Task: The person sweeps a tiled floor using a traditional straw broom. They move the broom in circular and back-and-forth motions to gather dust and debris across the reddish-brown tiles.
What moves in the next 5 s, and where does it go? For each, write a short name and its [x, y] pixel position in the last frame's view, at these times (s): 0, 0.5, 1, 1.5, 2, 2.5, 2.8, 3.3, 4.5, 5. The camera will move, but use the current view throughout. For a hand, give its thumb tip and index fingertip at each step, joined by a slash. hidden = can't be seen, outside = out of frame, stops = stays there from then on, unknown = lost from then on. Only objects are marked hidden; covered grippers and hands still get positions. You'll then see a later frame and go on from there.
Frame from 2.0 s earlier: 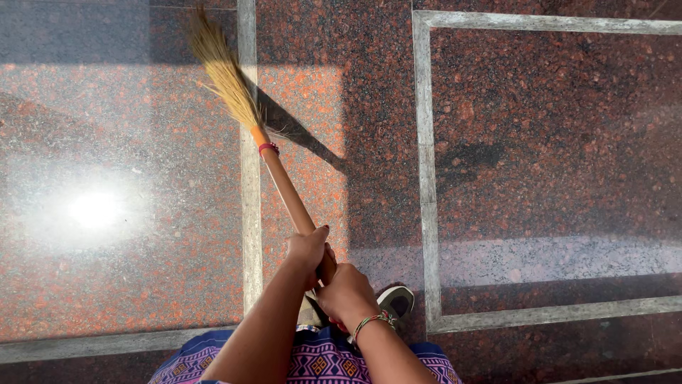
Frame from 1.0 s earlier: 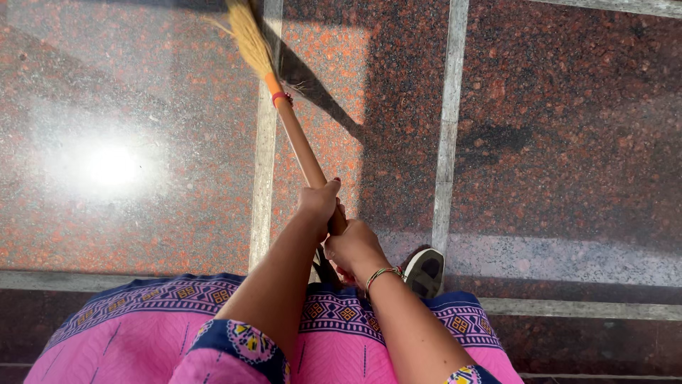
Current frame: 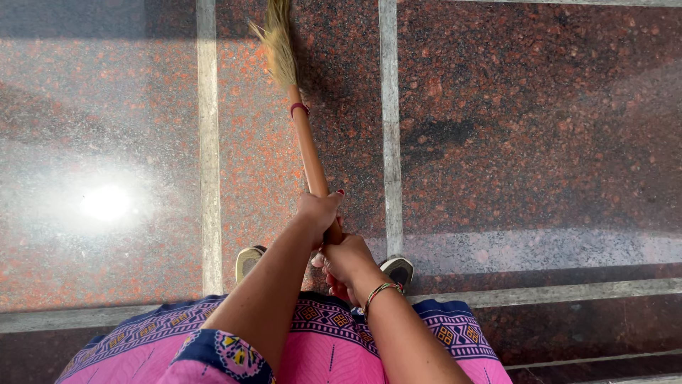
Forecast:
straw broom with orange handle: [303, 126] [324, 123] [375, 126] [318, 113] [346, 96] [345, 96] [373, 95] [485, 102] [428, 128] [428, 133]
left hand: [342, 192]/[334, 206] [353, 193]/[349, 206] [395, 192]/[388, 205] [352, 182]/[347, 193] [375, 170]/[369, 178] [369, 170]/[364, 178] [399, 167]/[395, 174] [478, 188]/[472, 193] [441, 201]/[437, 210] [459, 203]/[454, 214]
right hand: [317, 259]/[324, 263] [344, 256]/[354, 255] [377, 252]/[386, 259] [349, 244]/[352, 253] [351, 221]/[358, 224] [348, 206]/[357, 218] [394, 211]/[402, 218] [469, 222]/[471, 232] [457, 252]/[466, 265] [464, 262]/[470, 266]

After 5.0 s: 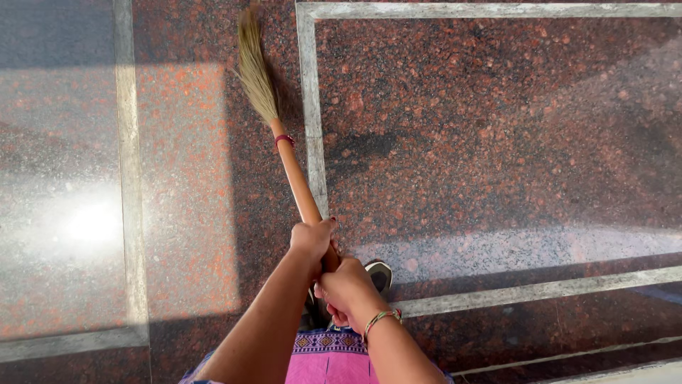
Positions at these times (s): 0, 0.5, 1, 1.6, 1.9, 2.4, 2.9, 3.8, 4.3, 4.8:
straw broom with orange handle: [289, 157] [297, 147] [282, 177] [293, 199] [300, 208] [343, 163] [308, 145] [326, 156] [375, 146] [413, 134]
left hand: [334, 221]/[331, 232] [328, 230]/[317, 235] [324, 250]/[318, 258] [335, 253]/[332, 265] [344, 254]/[340, 265] [369, 236]/[365, 245] [353, 217]/[351, 226] [369, 209]/[364, 218] [410, 215]/[404, 220] [439, 195]/[435, 201]
right hand: [319, 282]/[322, 285] [296, 288]/[299, 295] [301, 317]/[305, 320] [333, 326]/[338, 332] [357, 333]/[358, 323] [358, 286]/[366, 287] [353, 259]/[356, 264] [379, 253]/[385, 263] [433, 268]/[436, 266] [460, 240]/[463, 240]

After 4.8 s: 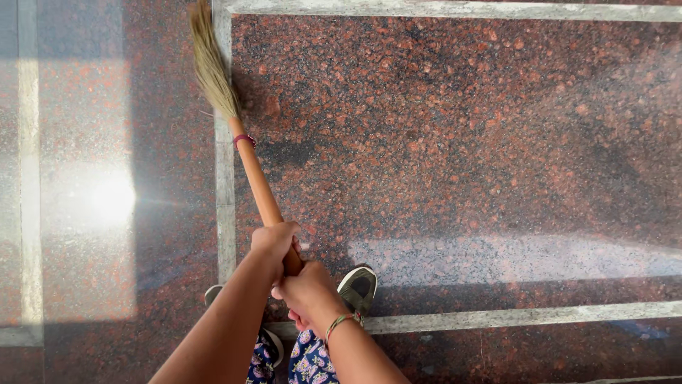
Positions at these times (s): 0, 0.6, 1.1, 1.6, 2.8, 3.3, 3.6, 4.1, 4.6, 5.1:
straw broom with orange handle: [250, 160] [199, 158] [211, 142] [224, 123] [331, 165] [283, 179] [262, 189] [322, 163] [268, 190] [317, 163]
left hand: [298, 227]/[292, 232] [255, 222]/[249, 225] [251, 226]/[243, 235] [268, 197]/[261, 203] [370, 224]/[366, 233] [328, 242]/[323, 247] [317, 242]/[313, 253] [353, 238]/[343, 246] [316, 247]/[311, 255] [357, 237]/[349, 245]
right hand: [275, 289]/[282, 288] [231, 288]/[237, 289] [197, 289]/[201, 293] [227, 253]/[235, 258] [366, 291]/[369, 289] [314, 307]/[320, 316] [312, 318]/[314, 321] [319, 305]/[321, 314] [307, 323]/[310, 325] [335, 301]/[341, 312]

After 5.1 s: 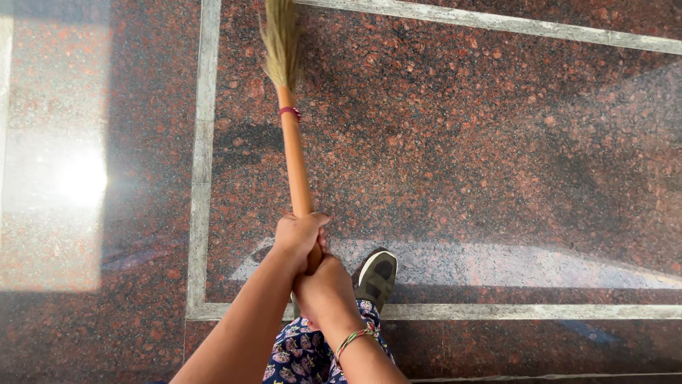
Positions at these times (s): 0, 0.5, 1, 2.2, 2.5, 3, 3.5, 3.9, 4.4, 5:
straw broom with orange handle: [293, 141] [237, 176] [353, 163] [374, 202] [328, 237] [371, 212] [346, 185] [357, 185] [341, 173] [386, 174]
left hand: [327, 217]/[318, 223] [284, 237]/[279, 245] [375, 235]/[365, 243] [408, 261]/[405, 271] [372, 275]/[370, 287] [421, 273]/[421, 281] [385, 248]/[383, 259] [393, 249]/[390, 260] [375, 242]/[368, 253] [404, 242]/[395, 252]
right hand: [297, 271]/[302, 283] [272, 294]/[276, 300] [345, 287]/[350, 292] [417, 325]/[423, 333] [395, 342]/[401, 350] [432, 339]/[434, 337] [382, 316]/[391, 320] [389, 305]/[398, 315] [367, 302]/[374, 313] [382, 293]/[392, 305]

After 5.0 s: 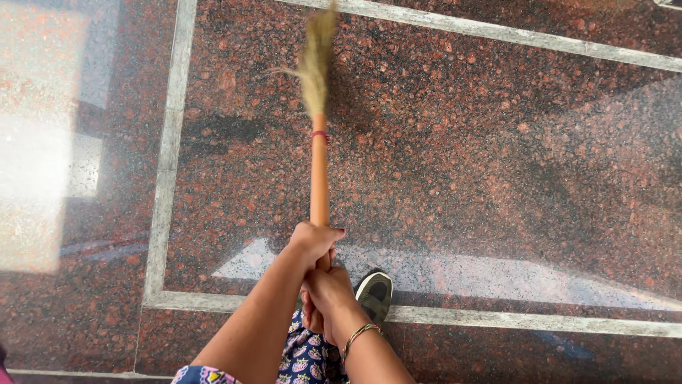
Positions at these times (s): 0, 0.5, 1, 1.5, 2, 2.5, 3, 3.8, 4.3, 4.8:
straw broom with orange handle: [320, 160] [238, 147] [342, 140] [273, 142] [419, 137] [364, 136] [471, 138] [467, 158] [415, 150] [470, 170]
left hand: [342, 232]/[332, 241] [283, 205]/[277, 215] [350, 207]/[340, 213] [310, 196]/[305, 205] [422, 198]/[411, 206] [385, 186]/[377, 194] [452, 197]/[438, 202] [462, 225]/[450, 229] [417, 220]/[407, 224] [470, 241]/[457, 249]
right hand: [301, 277]/[308, 289] [256, 262]/[262, 264] [306, 240]/[307, 252] [292, 247]/[302, 249] [394, 224]/[402, 237] [375, 235]/[386, 237] [413, 215]/[420, 228] [437, 249]/[444, 261] [405, 260]/[410, 274] [446, 278]/[454, 286]

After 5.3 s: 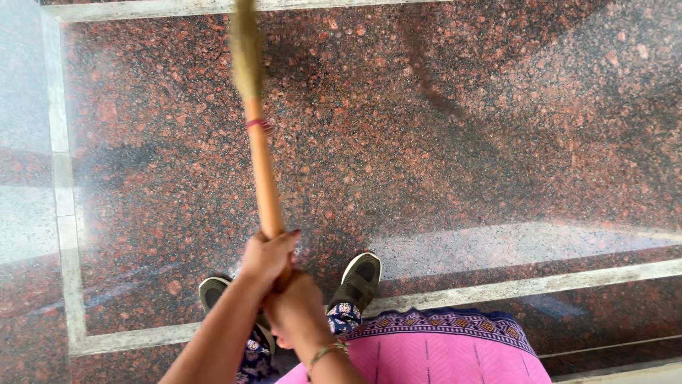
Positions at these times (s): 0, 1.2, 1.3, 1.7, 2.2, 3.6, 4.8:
straw broom with orange handle: [261, 149] [249, 173] [246, 192] [316, 165] [225, 165] [365, 146] [421, 140]
left hand: [298, 232]/[287, 237] [291, 241]/[284, 250] [288, 246]/[283, 256] [343, 233]/[333, 247] [275, 217]/[270, 231] [397, 206]/[391, 218] [444, 208]/[436, 218]
right hand: [267, 291]/[270, 302] [267, 304]/[275, 315] [259, 306]/[270, 315] [297, 293]/[303, 298] [253, 278]/[263, 291] [392, 269]/[402, 267] [431, 256]/[446, 265]

